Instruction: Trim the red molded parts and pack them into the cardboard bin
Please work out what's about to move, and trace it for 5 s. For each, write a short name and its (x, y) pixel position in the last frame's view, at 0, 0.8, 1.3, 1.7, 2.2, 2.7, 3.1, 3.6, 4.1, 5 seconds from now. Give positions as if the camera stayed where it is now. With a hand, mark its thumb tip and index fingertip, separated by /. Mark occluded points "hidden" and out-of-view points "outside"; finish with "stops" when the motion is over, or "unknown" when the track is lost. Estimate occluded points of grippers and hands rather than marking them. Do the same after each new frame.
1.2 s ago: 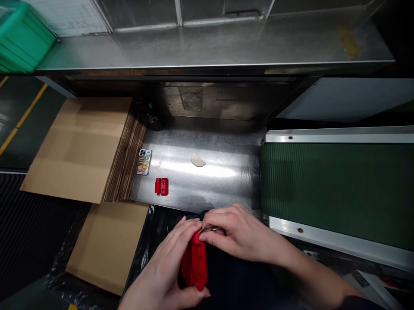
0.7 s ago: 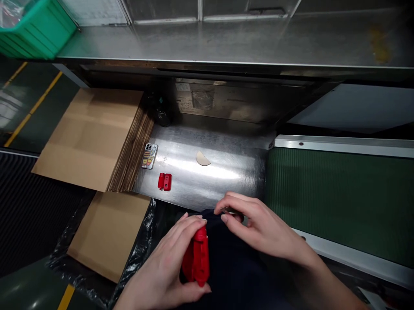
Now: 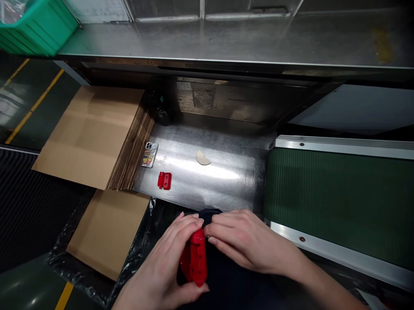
red molded plastic housing: (195, 257) (196, 251) (187, 225) (162, 207) (147, 199) (141, 204) (140, 202) (136, 204) (164, 209) (168, 237)
slim silver utility knife: hidden hidden (208, 178) (216, 189) stops
beige half-round sponge: (202, 158) (202, 158) (202, 158) (199, 155) (168, 196) (164, 200) (163, 198) (190, 160) (198, 161) (198, 161)
orange air blow gun: hidden hidden hidden hidden (244, 228) hidden hidden hidden (248, 229) (226, 260)
left hand: (202, 281)/(199, 226) (203, 273)/(201, 220) (187, 244)/(181, 203) (154, 212)/(157, 194) (160, 206)/(134, 188) (157, 209)/(130, 192) (154, 210)/(129, 192) (121, 218)/(133, 189) (169, 218)/(167, 198) (169, 241)/(170, 234)
right hand: (212, 240)/(214, 241) (213, 233)/(210, 232) (208, 181)/(210, 179) (197, 162)/(202, 159) (172, 205)/(174, 204) (168, 206)/(171, 206) (165, 207)/(169, 207) (188, 162)/(195, 160) (247, 234)/(242, 241) (223, 272)/(215, 257)

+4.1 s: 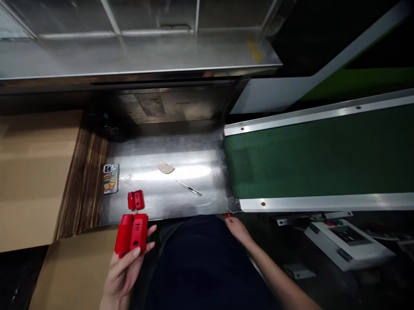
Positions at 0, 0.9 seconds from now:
red molded plastic housing: (131, 234) (155, 262)
orange air blow gun: (227, 215) (212, 254)
left hand: (137, 242)/(133, 221) (156, 265)/(156, 257)
right hand: (227, 220)/(225, 229) (208, 268)/(201, 257)

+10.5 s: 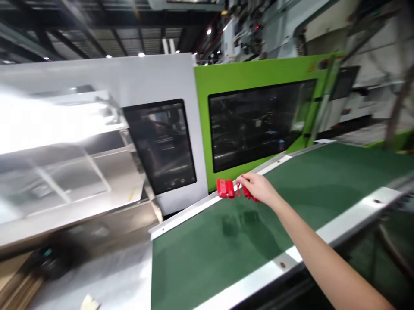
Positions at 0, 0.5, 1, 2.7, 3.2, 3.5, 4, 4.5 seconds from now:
red molded plastic housing: (226, 189) outside outside outside outside outside outside outside
red molded plastic housing: (250, 192) outside outside hidden hidden hidden outside outside
red plastic sprue: (239, 187) outside outside outside outside hidden hidden hidden
right hand: (238, 178)/(240, 185) outside outside outside unknown

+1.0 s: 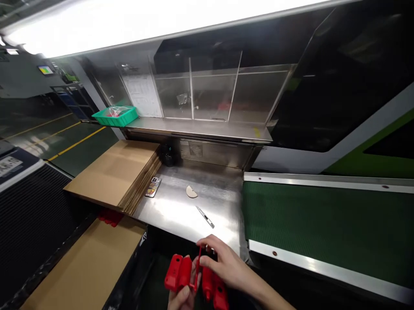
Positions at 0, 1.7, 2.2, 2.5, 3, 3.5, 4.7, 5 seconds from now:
slim silver utility knife: (206, 217) (206, 217) (206, 217) (206, 217) (206, 217) (206, 217) (218, 214) (223, 212)
red molded plastic housing: (179, 273) (177, 192) (189, 206) (199, 217) (220, 241) (176, 206) (193, 222) (196, 227)
red molded plastic housing: (214, 288) hidden hidden hidden (192, 211) stops
red plastic sprue: (197, 269) (187, 194) hidden hidden hidden hidden hidden hidden
left hand: (183, 287)/(183, 266) (179, 198)/(184, 190) unknown
right hand: (202, 258)/(198, 247) (190, 194)/(190, 196) unknown

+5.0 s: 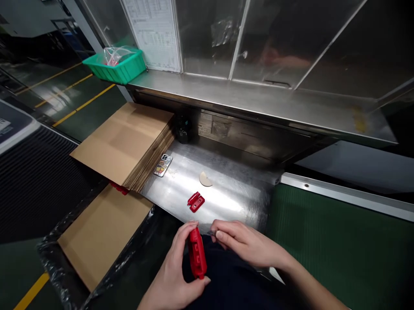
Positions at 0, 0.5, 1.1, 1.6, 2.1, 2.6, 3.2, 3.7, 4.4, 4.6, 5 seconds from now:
slim silver utility knife: (243, 250) (225, 227) (228, 228) (231, 232) (233, 235) (232, 236) (233, 234) (223, 219) (219, 235) (220, 236) (219, 232)
red molded plastic housing: (197, 253) (200, 261) (199, 259) (201, 262) (201, 264) (201, 263) (202, 261) (203, 259) (191, 249) (190, 243) (189, 218)
left hand: (201, 277)/(194, 226) (205, 289)/(195, 230) (204, 285)/(196, 229) (203, 286)/(200, 231) (206, 290)/(202, 232) (207, 291)/(203, 232) (208, 289)/(203, 231) (209, 290)/(203, 228) (177, 221)/(209, 232) (175, 215)/(206, 228) (201, 245)/(175, 201)
right hand: (215, 232)/(217, 241) (205, 241)/(210, 244) (204, 241)/(211, 243) (207, 243)/(212, 247) (206, 246)/(213, 249) (207, 246)/(213, 248) (207, 242)/(213, 248) (211, 219)/(211, 221) (207, 246)/(192, 228) (205, 241)/(193, 225) (200, 220)/(195, 216)

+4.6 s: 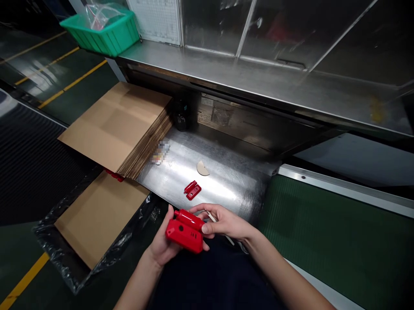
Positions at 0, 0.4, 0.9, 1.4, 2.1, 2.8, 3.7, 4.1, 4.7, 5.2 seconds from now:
slim silver utility knife: (217, 225) (216, 221) (213, 220) (213, 212) (220, 207) (212, 210) (220, 200) stops
beige half-round sponge: (202, 169) (202, 169) (202, 169) (202, 169) (202, 169) (202, 169) (200, 167) (180, 188) (175, 199) (174, 197)
red molded plastic housing: (186, 231) (186, 207) (184, 206) (179, 206) (189, 211) (195, 241) (180, 218) (157, 204) stops
left hand: (172, 204)/(203, 216) (197, 234)/(172, 190) (192, 221)/(172, 192) (188, 220)/(166, 193) (158, 211)/(175, 196) (182, 260)/(194, 208) (172, 230)/(172, 203) (158, 209)/(147, 196) (166, 209)/(148, 199) (164, 211)/(146, 198)
right hand: (202, 231)/(189, 213) (197, 209)/(192, 204) (194, 209)/(192, 202) (200, 196)/(197, 198) (203, 198)/(198, 201) (196, 212)/(198, 206) (200, 172)/(206, 167) (183, 188)/(185, 191) (176, 208)/(177, 204) (175, 209)/(175, 203)

